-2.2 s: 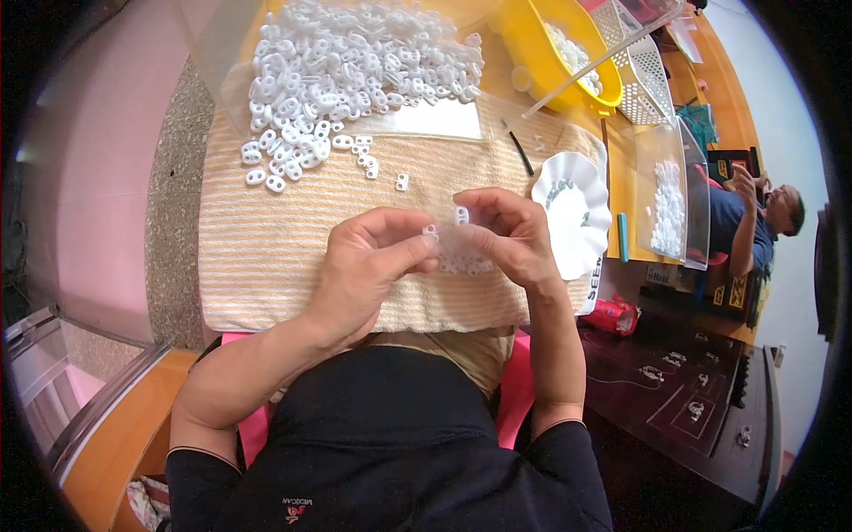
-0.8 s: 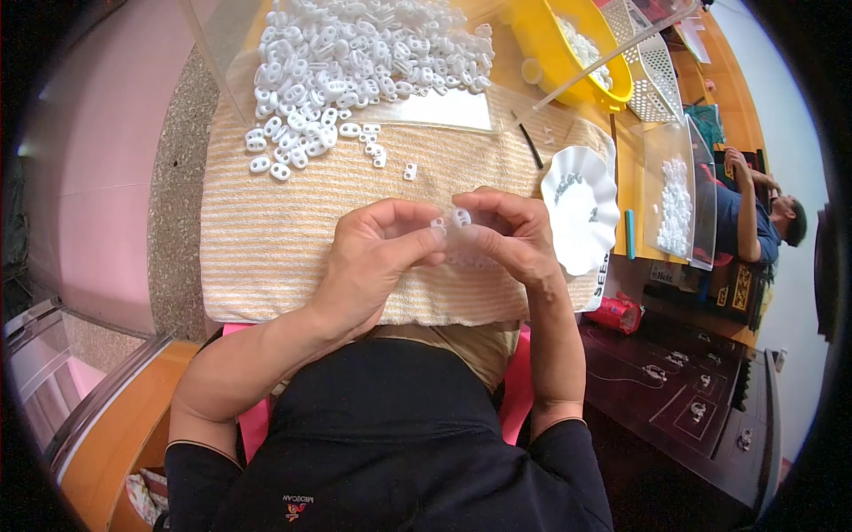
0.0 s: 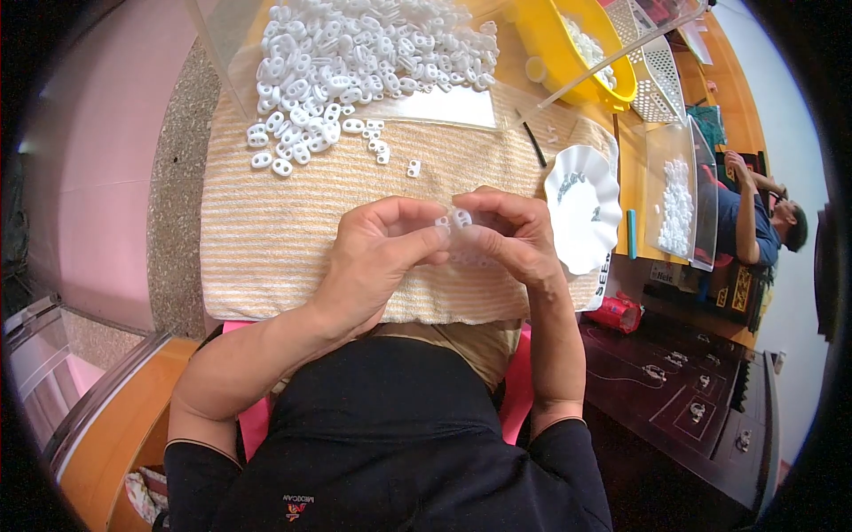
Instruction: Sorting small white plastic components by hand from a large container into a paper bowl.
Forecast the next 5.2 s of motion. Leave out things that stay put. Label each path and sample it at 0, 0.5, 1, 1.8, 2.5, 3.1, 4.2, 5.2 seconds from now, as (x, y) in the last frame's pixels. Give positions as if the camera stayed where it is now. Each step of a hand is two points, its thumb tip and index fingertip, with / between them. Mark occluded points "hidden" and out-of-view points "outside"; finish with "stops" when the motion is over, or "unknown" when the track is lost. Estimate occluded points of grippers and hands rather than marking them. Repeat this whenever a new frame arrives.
white oval two-hole plastic housing: (462, 218) (459, 223) (457, 225) (463, 227) (466, 235) (462, 240) hidden hidden
left hand: (443, 231)/(446, 216) (445, 233)/(448, 218) (446, 234)/(449, 219) (444, 232)/(444, 220) (447, 240)/(448, 232) (450, 243)/(443, 238) (450, 236)/(446, 239) (432, 202)/(426, 206)
right hand: (467, 238)/(457, 206) (465, 238)/(454, 208) (461, 240)/(452, 208) (467, 246)/(459, 214) (470, 253)/(459, 224) (461, 256)/(454, 225) (589, 178)/(600, 167) (505, 237)/(493, 216)

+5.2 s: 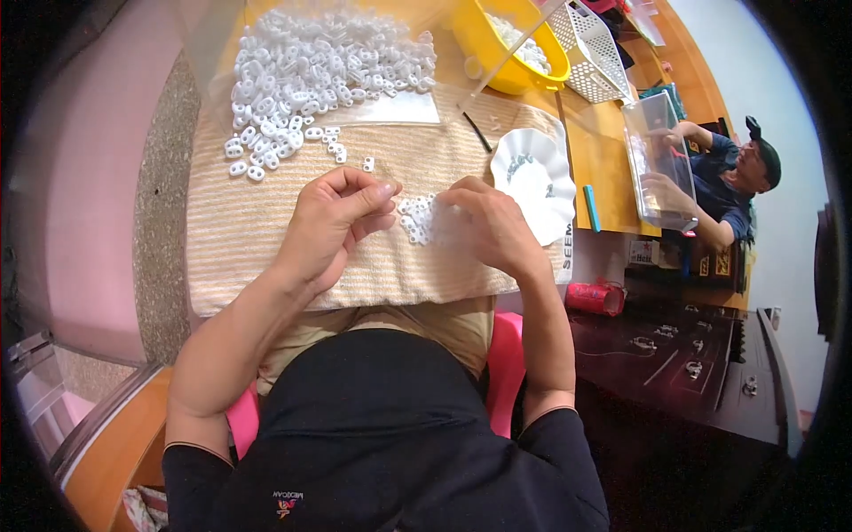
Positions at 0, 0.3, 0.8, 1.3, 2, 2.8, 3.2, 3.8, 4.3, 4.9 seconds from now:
small white plastic insert: hidden hidden hidden (419, 217) (417, 219) hidden hidden hidden hidden (437, 229)
left hand: (383, 186)/(379, 191) (382, 183)/(377, 188) (390, 189)/(385, 193) (411, 215)/(418, 208) (410, 219)/(413, 208) (410, 223)/(415, 213) (414, 228)/(418, 217) (416, 229)/(419, 221) (415, 231)/(419, 223) (429, 234)/(436, 232)
right hand: (460, 218)/(447, 201) (451, 222)/(443, 209) (454, 209)/(454, 205) (427, 218)/(433, 214) (418, 229)/(422, 219) (547, 165)/(546, 159) (543, 157)/(536, 149) (538, 165)/(535, 157) (533, 179)/(529, 173) (455, 234)/(464, 226)

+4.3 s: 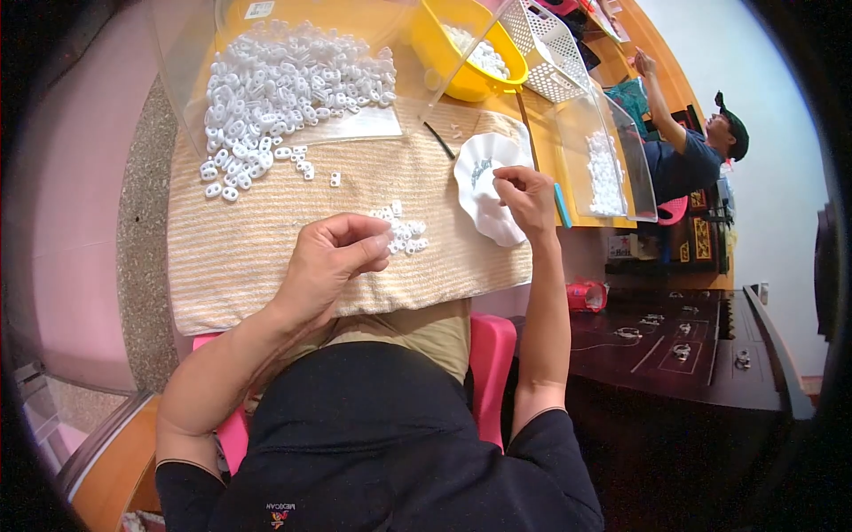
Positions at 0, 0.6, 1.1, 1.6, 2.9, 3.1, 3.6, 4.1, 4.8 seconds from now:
left hand: (383, 239)/(388, 232) (396, 240)/(404, 239) (396, 241)/(404, 244) (397, 244)/(402, 249) (392, 246)/(392, 241) (394, 248)/(395, 245) (395, 245)/(395, 245) (389, 244)/(395, 237) (387, 244)/(393, 233)
right hand: (499, 182)/(495, 176) (422, 239)/(429, 230) (414, 240)/(420, 232) (410, 237)/(404, 235) (407, 239)/(399, 239) (407, 241)/(401, 239) (456, 207)/(456, 201) (502, 191)/(503, 185) (415, 237)/(409, 230)

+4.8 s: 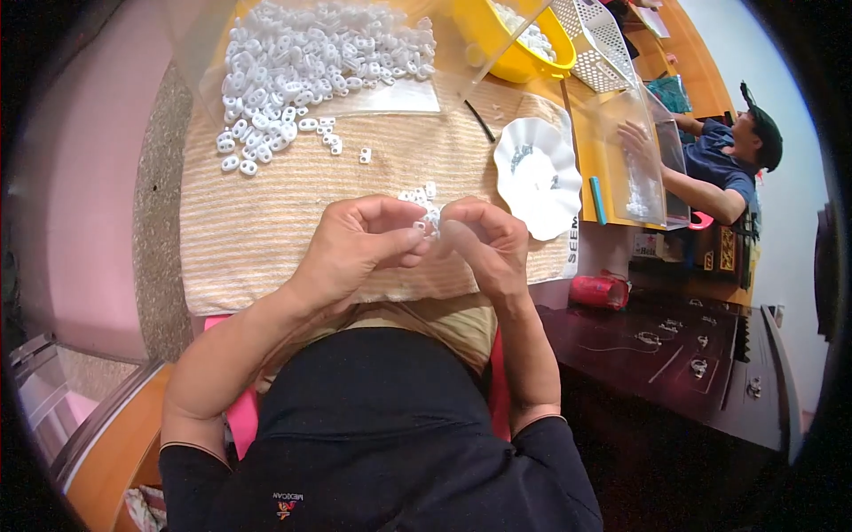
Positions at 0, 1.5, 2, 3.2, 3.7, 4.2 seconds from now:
right hand: (448, 225)/(443, 217) (432, 228)/(428, 223) (431, 229)/(427, 228) (431, 230)/(425, 233) (434, 228)/(425, 236) (438, 231)/(428, 219)

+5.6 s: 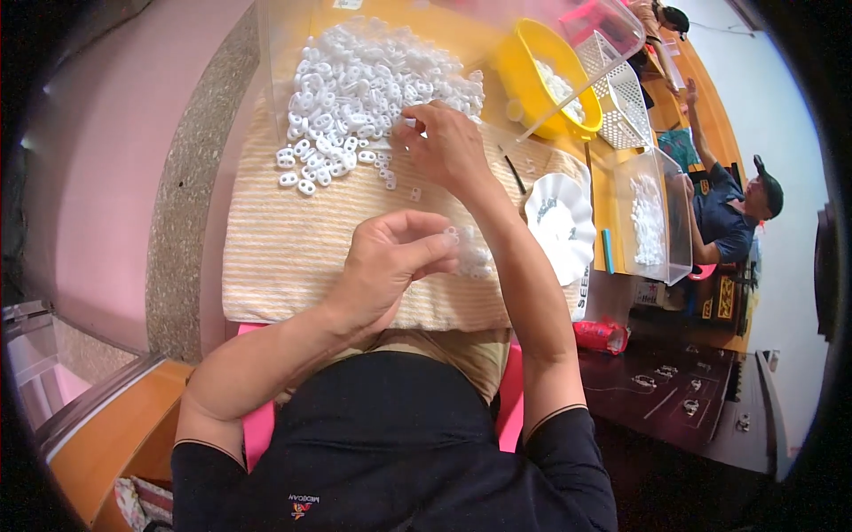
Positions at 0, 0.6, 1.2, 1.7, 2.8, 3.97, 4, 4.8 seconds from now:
white oval two-hole plastic housing: hidden hidden (463, 182) (478, 208) (464, 229) (459, 239) (459, 239) (455, 245)
right hand: (409, 128)/(409, 115) (417, 138)/(420, 128) (464, 191)/(462, 175) (476, 219)/(473, 195) (466, 241)/(460, 217) (461, 252)/(455, 225) (460, 252)/(455, 226) (456, 258)/(450, 232)

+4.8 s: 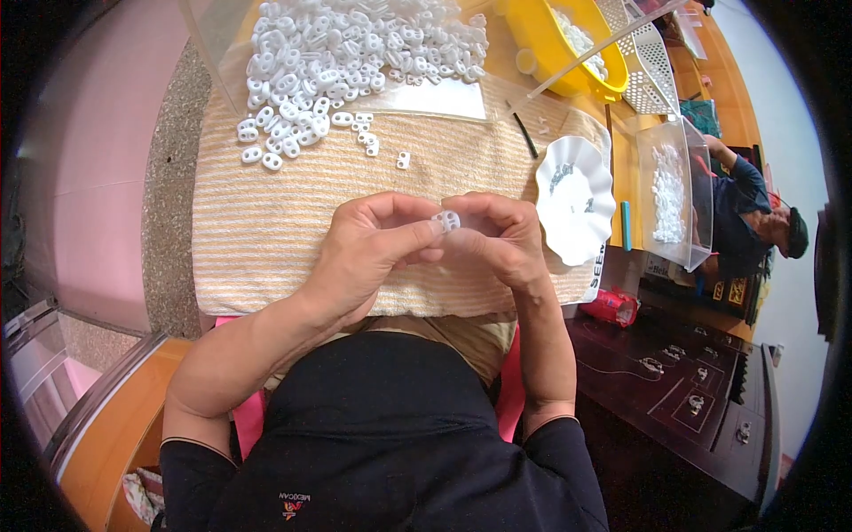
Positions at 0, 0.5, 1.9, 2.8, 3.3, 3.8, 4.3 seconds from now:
small white plastic insert: (438, 221) (440, 222) (447, 229) (449, 234) hidden hidden hidden
white oval two-hole plastic housing: (450, 221) (451, 223) (458, 233) (458, 238) (501, 201) (588, 141) (642, 129)
left hand: (435, 225)/(439, 216) (436, 224)/(440, 216) (446, 233)/(435, 229) (449, 241)/(439, 240) (447, 229)/(446, 227) (440, 222)/(439, 217) (435, 218)/(434, 214)
right hand: (451, 237)/(445, 204) (452, 236)/(446, 208) (454, 251)/(449, 217) (454, 257)/(451, 225) (504, 206)/(506, 191) (589, 150)/(592, 133) (639, 132)/(645, 122)

